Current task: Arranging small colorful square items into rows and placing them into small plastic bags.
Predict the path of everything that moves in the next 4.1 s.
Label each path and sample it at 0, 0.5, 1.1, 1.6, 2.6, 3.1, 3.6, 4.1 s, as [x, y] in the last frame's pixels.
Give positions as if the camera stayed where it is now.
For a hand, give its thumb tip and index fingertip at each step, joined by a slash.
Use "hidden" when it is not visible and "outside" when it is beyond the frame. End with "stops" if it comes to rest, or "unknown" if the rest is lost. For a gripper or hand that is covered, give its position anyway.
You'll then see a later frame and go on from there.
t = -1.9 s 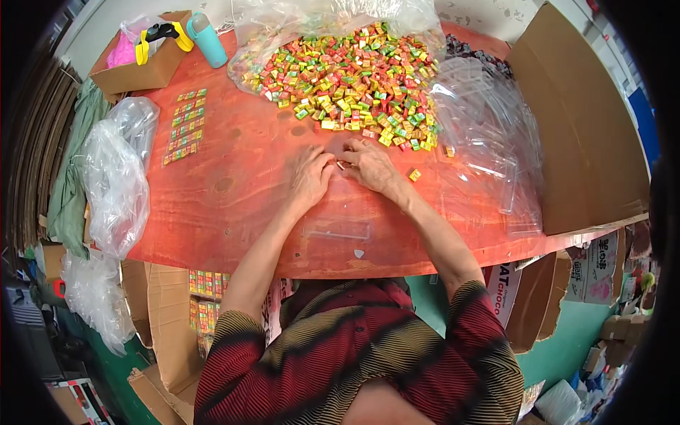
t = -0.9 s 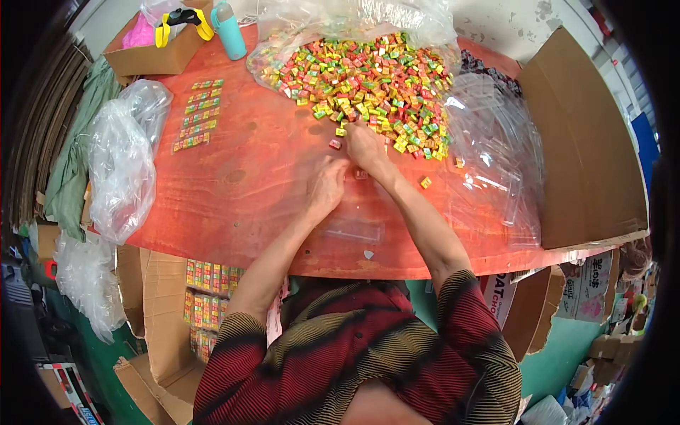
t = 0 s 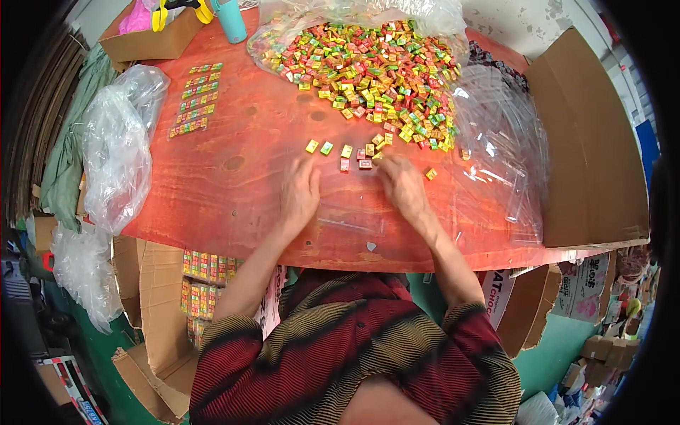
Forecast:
green wrapped candy: [326, 148] [326, 148] [326, 148] [326, 148] [343, 157] [346, 170] [334, 169] [335, 163]
yellow wrapped candy: [346, 151] [346, 151] [346, 151] [348, 152] [351, 154] [354, 169] [341, 168] [342, 163]
yellow wrapped candy: [311, 146] [313, 145] [311, 150] [297, 155] hidden hidden hidden hidden
left hand: [320, 174]/[320, 161] [314, 164]/[313, 142] [310, 157]/[315, 144] [307, 167]/[306, 139] [351, 167]/[349, 146] [350, 177]/[352, 161] [339, 176]/[340, 161] [341, 172]/[343, 157]
right hand: [379, 178]/[373, 164] [369, 181]/[365, 166] [348, 179]/[342, 172] [336, 157]/[336, 143] [374, 169]/[371, 154] [369, 176]/[367, 162] [356, 163]/[359, 158] [369, 178]/[371, 166]

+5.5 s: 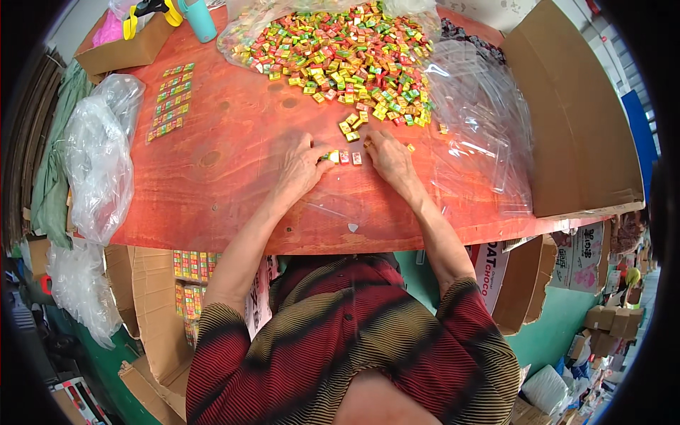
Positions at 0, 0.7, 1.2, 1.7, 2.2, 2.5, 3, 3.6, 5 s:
clear plastic tray: [331, 205] [331, 205] [331, 205] [331, 205] [331, 205] [326, 195] [327, 190] [316, 190] [229, 181]
green wrapped candy: [325, 156] [330, 158] [329, 155] [329, 155] [322, 194] [320, 192] [316, 185] [303, 185] [219, 182]
yellow wrapped candy: [334, 156] [338, 157] [338, 155] [337, 155] [331, 195] [328, 196] [323, 188] [313, 188] [226, 181]
red wrapped candy: hidden hidden [322, 155] [320, 156] hidden hidden hidden hidden [211, 185]
red wrapped candy: [344, 157] [348, 158] [346, 156] [345, 156] [340, 198] [338, 201] [334, 193] [322, 190] [234, 178]
red wrapped candy: [357, 158] [355, 159] hidden hidden hidden hidden [341, 196] [331, 192] [241, 176]
left hand: [332, 166]/[332, 150] [332, 168]/[336, 150] [322, 165]/[330, 147] [325, 164]/[330, 149] [323, 200]/[325, 182] [321, 214]/[316, 185] [323, 214]/[313, 170] [317, 207]/[292, 168] [297, 193]/[288, 169]
right hand: [368, 149]/[370, 137] [358, 170]/[353, 150] [355, 164]/[351, 150] [355, 163]/[351, 152] [350, 203]/[348, 188] [347, 227]/[350, 200] [339, 238]/[346, 195] unknown

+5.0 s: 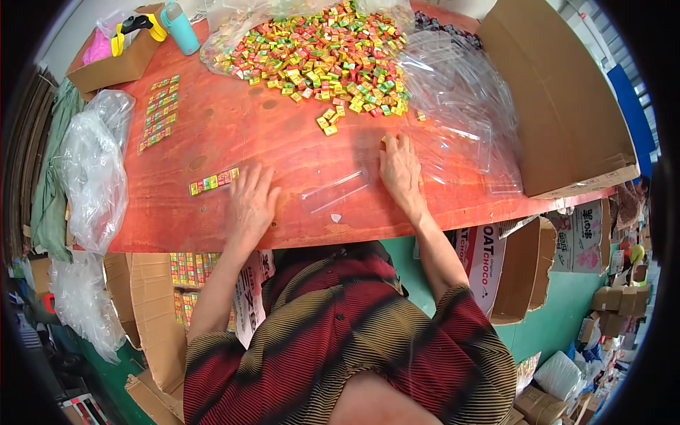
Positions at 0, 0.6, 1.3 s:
yellow wrapped candy: [385, 139] [328, 140] [328, 140]
left hand: [282, 191]/[273, 168] [317, 148]/[317, 133] [335, 199]/[334, 176]
right hand: [383, 155]/[383, 140] [342, 123]/[334, 114] [347, 145]/[337, 127]

